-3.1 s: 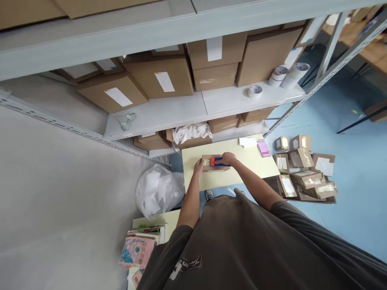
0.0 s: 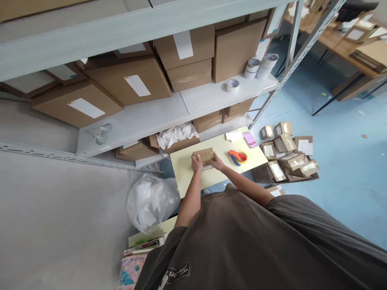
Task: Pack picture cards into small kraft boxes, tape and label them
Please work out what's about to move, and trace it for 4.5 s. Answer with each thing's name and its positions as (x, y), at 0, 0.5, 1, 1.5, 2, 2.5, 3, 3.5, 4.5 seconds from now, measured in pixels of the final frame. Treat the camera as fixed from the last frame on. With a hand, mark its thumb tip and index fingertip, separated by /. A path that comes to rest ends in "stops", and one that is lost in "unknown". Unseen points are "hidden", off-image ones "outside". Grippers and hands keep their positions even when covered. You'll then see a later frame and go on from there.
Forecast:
white adhesive label: (233, 136) (233, 136) (233, 136) (233, 136) (230, 135) (232, 134) (223, 136) (222, 139) (200, 147)
left hand: (197, 155)/(193, 154) (205, 160)/(199, 157) (205, 167)/(200, 160) (222, 141)/(220, 136) (226, 135)/(225, 137) (226, 134)/(227, 136) (216, 134)/(216, 135) (213, 140)/(212, 142) (198, 144)/(196, 142)
right hand: (208, 160)/(211, 152) (215, 167)/(215, 156) (221, 167)/(220, 159) (238, 143)/(237, 135) (236, 145)/(233, 138) (240, 142)/(238, 135) (229, 137)/(225, 135) (228, 135)/(229, 136) (204, 150)/(208, 152)

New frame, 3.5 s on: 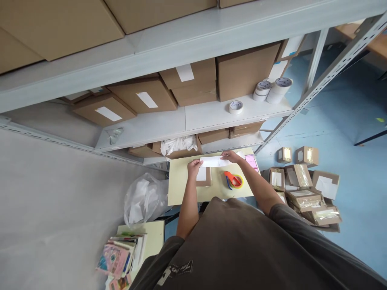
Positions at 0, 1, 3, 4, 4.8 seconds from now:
white adhesive label: (213, 161) (187, 166) (180, 159) (144, 173) (198, 173)
translucent label backing paper: hidden hidden (206, 163) (169, 155) hidden
left hand: (204, 160)/(203, 162) (184, 164)/(185, 159) (169, 159)/(174, 160) (145, 177)/(151, 177) (196, 175)/(195, 180)
right hand: (220, 159)/(222, 159) (188, 171)/(194, 172) (215, 164)/(216, 168) (165, 160)/(170, 161) (200, 178)/(203, 179)

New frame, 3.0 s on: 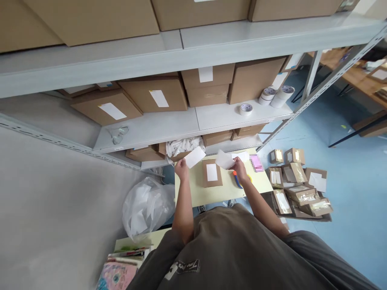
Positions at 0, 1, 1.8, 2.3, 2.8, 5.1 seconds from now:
small kraft box: (212, 173) (212, 173) (212, 173) (212, 173) (211, 172) (274, 174)
white adhesive label: (195, 157) (171, 170) (213, 172) (214, 173) (211, 174) (271, 173)
translucent label backing paper: (225, 160) (182, 154) hidden hidden hidden hidden
left hand: (185, 157)/(187, 159) (160, 177)/(164, 177) (210, 174)/(209, 179) (211, 177)/(212, 180) (211, 177)/(208, 177) (272, 186)/(271, 172)
right hand: (234, 160)/(235, 163) (179, 159)/(183, 160) (215, 176)/(216, 178) (219, 179)/(222, 173) unknown

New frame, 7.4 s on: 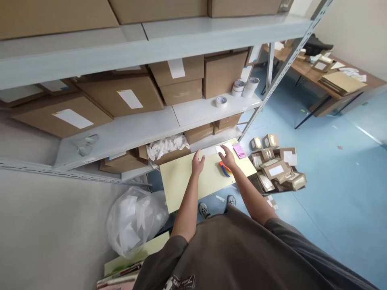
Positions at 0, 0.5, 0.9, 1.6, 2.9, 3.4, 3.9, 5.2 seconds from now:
orange and blue tape dispenser: (224, 168) (227, 166) (227, 167) (223, 158) (218, 132) (211, 112) (201, 113) (206, 115)
left hand: (204, 155)/(200, 149) (219, 167)/(217, 161) (219, 176)/(216, 171) (212, 152)/(212, 150) (194, 126)/(196, 128) (188, 128)/(168, 123) (182, 137)/(173, 131) (170, 247)/(163, 246)
right hand: (219, 153)/(219, 146) (229, 167)/(228, 164) (225, 172)/(226, 167) (225, 165)/(225, 159) (221, 138)/(220, 135) (213, 118)/(212, 112) (203, 118)/(200, 110) (180, 207)/(171, 206)

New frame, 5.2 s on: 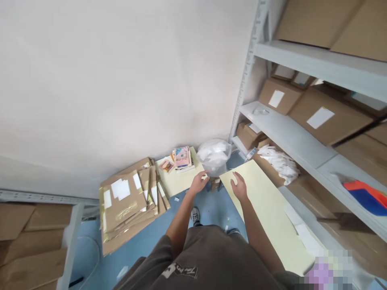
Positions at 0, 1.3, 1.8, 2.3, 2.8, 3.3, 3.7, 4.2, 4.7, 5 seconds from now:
pink picture card pack: (167, 166) (161, 164) (163, 167) (148, 159) (154, 143) (230, 151) (287, 173) (296, 165) (300, 179) (313, 173)
left hand: (210, 177)/(209, 171) (165, 173)/(164, 172) (169, 170)/(169, 170) (148, 166)/(149, 162) (152, 152)/(153, 141) (221, 156)/(224, 143) (272, 172)/(275, 162) (288, 176)/(296, 165) (284, 173)/(288, 166) (302, 188)/(310, 174)
right hand: (232, 179)/(231, 172) (168, 172)/(166, 166) (170, 173)/(169, 169) (158, 163)/(159, 158) (165, 147)/(167, 140) (238, 159)/(240, 148) (289, 186)/(297, 176) (282, 178)/(298, 171) (297, 191)/(309, 186) (293, 187)/(306, 177)

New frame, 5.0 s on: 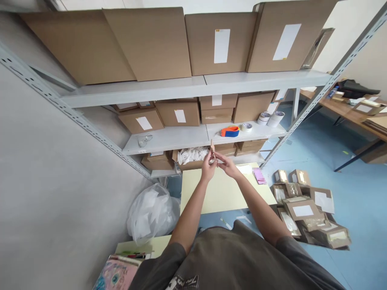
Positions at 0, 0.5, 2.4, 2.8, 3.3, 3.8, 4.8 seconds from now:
orange and blue tape dispenser: (229, 132) (229, 132) (229, 132) (229, 132) (228, 132) (239, 145) (252, 186)
pink picture card pack: (213, 150) (214, 159) (189, 180) stops
left hand: (219, 161)/(213, 150) (208, 163)/(205, 155) unknown
right hand: (217, 166)/(214, 154) (219, 162)/(218, 157) (218, 167)/(218, 164) (238, 154)/(236, 151) (229, 136)/(227, 130) (239, 151)/(237, 147) (251, 191)/(251, 188)

